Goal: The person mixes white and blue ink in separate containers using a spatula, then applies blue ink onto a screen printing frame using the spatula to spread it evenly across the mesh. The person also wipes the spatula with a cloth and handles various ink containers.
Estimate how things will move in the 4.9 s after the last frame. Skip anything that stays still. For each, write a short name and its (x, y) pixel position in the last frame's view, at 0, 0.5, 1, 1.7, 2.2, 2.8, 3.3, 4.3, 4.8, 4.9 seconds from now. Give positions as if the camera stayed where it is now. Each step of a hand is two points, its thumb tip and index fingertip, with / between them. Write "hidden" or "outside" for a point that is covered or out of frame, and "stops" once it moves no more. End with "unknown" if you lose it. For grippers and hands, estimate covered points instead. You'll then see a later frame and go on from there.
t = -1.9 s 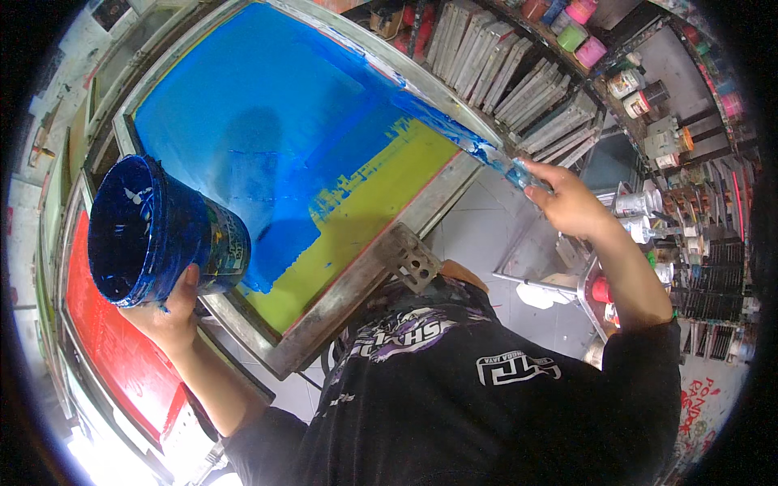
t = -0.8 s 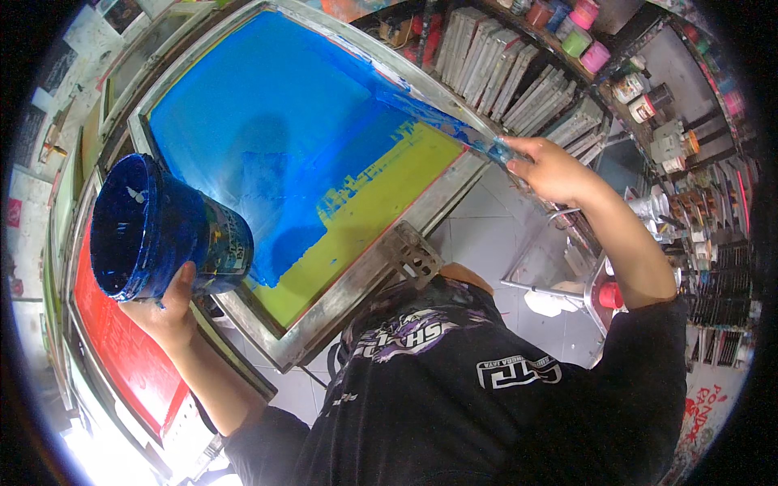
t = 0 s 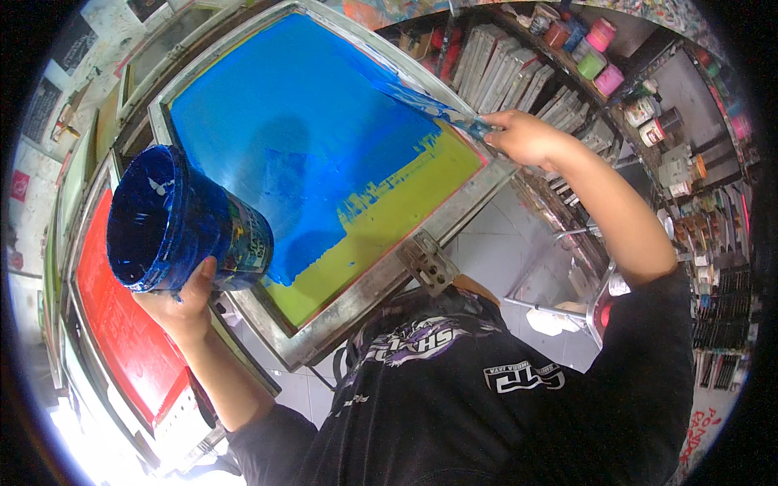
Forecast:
blue ink tub: (185, 224) (180, 224) (175, 230) (172, 238) (175, 246) (215, 160) (233, 158) (255, 147) (207, 172) (214, 167)
long ink spatula: (440, 111) (400, 73) (400, 63) (348, 40) (311, 18) (366, 28) (396, 125) (365, 134) (416, 167) (453, 120)
left hand: (202, 255)/(143, 213) (203, 256)/(145, 216) (196, 259)/(146, 224) (195, 261)/(144, 232) (203, 263)/(142, 242) (255, 176)/(178, 145) (268, 182)/(183, 148) (289, 183)/(194, 142) (248, 193)/(153, 175) (255, 190)/(161, 167)
right hand: (485, 140)/(476, 125) (440, 94)/(433, 98) (429, 77)/(421, 74) (368, 51)/(365, 54) (330, 30)/(326, 30) (496, 58)/(478, 31) (539, 127)/(509, 113) (480, 178)/(455, 166) (519, 196)/(501, 178) (516, 179)/(502, 155)

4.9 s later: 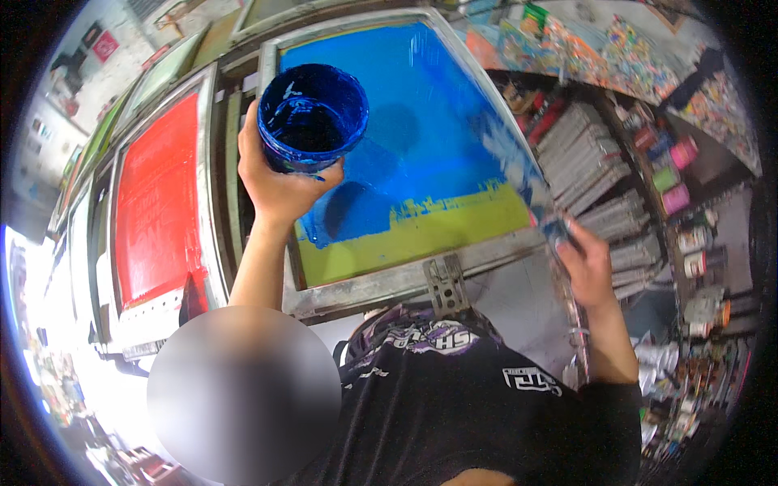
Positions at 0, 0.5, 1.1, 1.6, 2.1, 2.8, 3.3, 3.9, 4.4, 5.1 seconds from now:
blue ink tub: (311, 119) (359, 124) (325, 134) (307, 135) (302, 130) (285, 124) (279, 123) (293, 114) (320, 126) (567, 417)
long ink spatula: (520, 173) (466, 175) (533, 224) (545, 243) (533, 215) (522, 194) (511, 168) (490, 111) (479, 93) (625, 412)
left hand: (335, 154)/(268, 96) (378, 163)/(332, 89) (340, 172)/(301, 107) (317, 172)/(276, 109) (310, 164)/(268, 107) (290, 154)/(253, 106) (288, 153)/(248, 105) (310, 141)/(268, 91) (341, 163)/(304, 95) (541, 431)/(580, 387)
right hand: (553, 246)/(549, 220) (532, 274)/(540, 248) (537, 296)/(555, 269) (574, 309)/(580, 282) (563, 271)/(566, 249) (556, 252)/(557, 230) (545, 216)/(546, 202) (508, 153)/(513, 141) (492, 136)/(495, 129) unknown

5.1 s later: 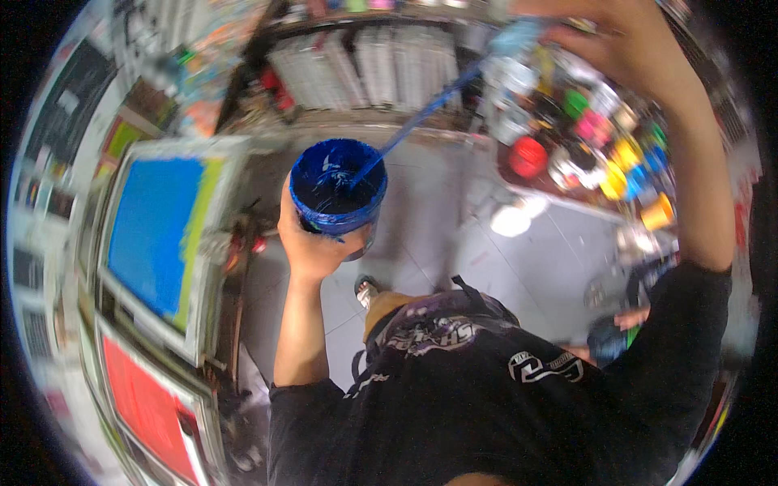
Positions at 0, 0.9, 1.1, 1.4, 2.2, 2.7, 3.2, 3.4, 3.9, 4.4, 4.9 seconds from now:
blue ink tub: (338, 192) (490, 69) (511, 45) (572, 45) (562, 70) (558, 76) (549, 89) stops
long ink spatula: (435, 106) (516, 22) (527, 3) (576, 10) (569, 45) (565, 52) (557, 61) stops
left hand: (361, 225)/(308, 170) (475, 124)/(441, 93) (491, 98)/(459, 66) (553, 79)/(526, 52) (548, 86)/(520, 68) (548, 97)/(524, 80) (544, 112)/(511, 97) (519, 118)/(495, 112) (540, 69)/(528, 70) (511, 101)/(507, 104) (495, 98)/(498, 102)
right hand: (545, 39)/(520, 12) (629, 152)/(647, 146) (628, 161)/(644, 155) (638, 147)/(654, 145) (653, 151)/(661, 141) (660, 156)/(666, 147) (663, 158)/(669, 149) (662, 157)/(668, 148) (643, 152)/(647, 140) (629, 151)/(630, 140) (617, 142)/(617, 132)

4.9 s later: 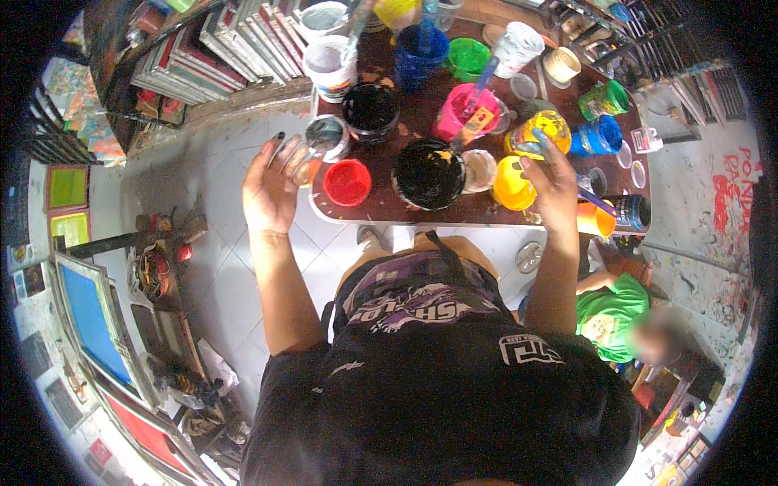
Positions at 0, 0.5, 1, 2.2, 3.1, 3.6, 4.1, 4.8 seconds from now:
left hand: (257, 149)/(278, 137) (194, 189)/(256, 145) (169, 212)/(225, 157) (380, 138)/(341, 136) (433, 88)/(411, 76) (398, 105)/(380, 87) (385, 150)/(361, 136) (435, 206)/(417, 188)
right hand: (520, 161)/(530, 135) (508, 191)/(524, 163) (545, 206)/(565, 183) (648, 217)/(651, 202) (646, 298)/(652, 294) (601, 319)/(606, 316) (620, 271)/(623, 262) (625, 260)/(627, 247)

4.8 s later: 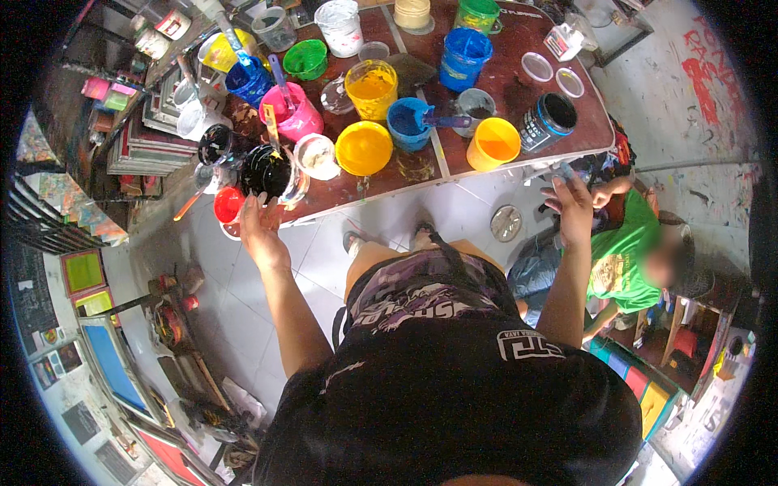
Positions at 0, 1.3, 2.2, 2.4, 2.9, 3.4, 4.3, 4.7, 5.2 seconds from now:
pink cloth: hidden hidden (574, 136) (570, 134) (574, 146) (429, 201) (160, 373) (145, 361) (158, 340)
left hand: (247, 201)/(250, 192) (309, 160)/(308, 149) (347, 147)/(348, 139) (334, 170)/(334, 162) (312, 212)/(304, 205) (229, 291)/(230, 281) (169, 374)/(166, 368) (155, 364)/(156, 359) (164, 350)/(161, 341)
right hand: (555, 181)/(560, 166) (569, 206)/(571, 195) (573, 177)/(585, 174) (563, 146)/(572, 133) (568, 150)/(577, 151) (436, 202)/(434, 182) (159, 366)/(150, 361) (143, 353)/(136, 349) (162, 338)/(156, 323)

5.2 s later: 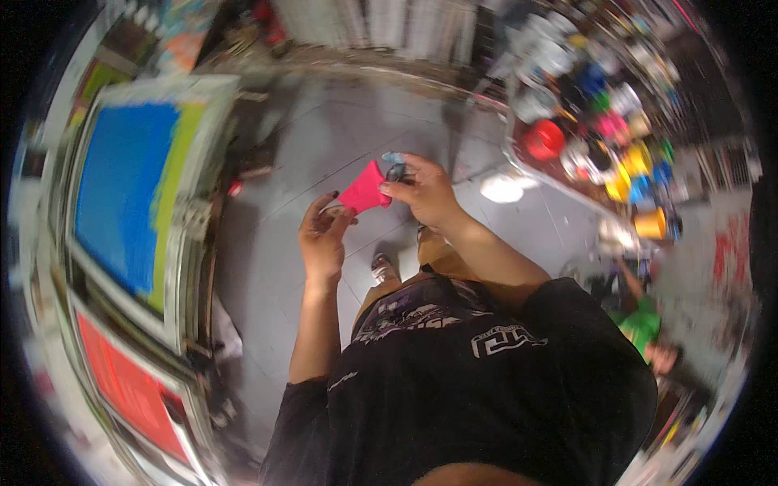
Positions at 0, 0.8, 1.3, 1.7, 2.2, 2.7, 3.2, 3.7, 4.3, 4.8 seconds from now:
pink cloth: (366, 190) (594, 241) (610, 197) (557, 204) (473, 244) (413, 227) (397, 208) (399, 216) (503, 233) (589, 229)
small pink cloth scrap: hidden hidden hidden (459, 192) (459, 192) (459, 192) (457, 195) (447, 205) (523, 232) (611, 228)
left hand: (348, 212)/(337, 195) (586, 239)/(594, 218) (599, 184)/(599, 159) (537, 195)/(527, 179) (458, 246)/(443, 240) (414, 232)/(405, 225) (391, 215)/(384, 211) (392, 225)/(386, 220) (491, 239)/(491, 232) (575, 223)/(572, 219)
right hand: (384, 191)/(382, 164) (586, 257)/(597, 239) (603, 208)/(603, 198) (568, 226)/(561, 218) (518, 227)/(515, 219) (473, 226)/(478, 218) (459, 210)/(460, 201) (450, 206)/(450, 203) (509, 234)/(511, 219) (602, 228)/(603, 210)

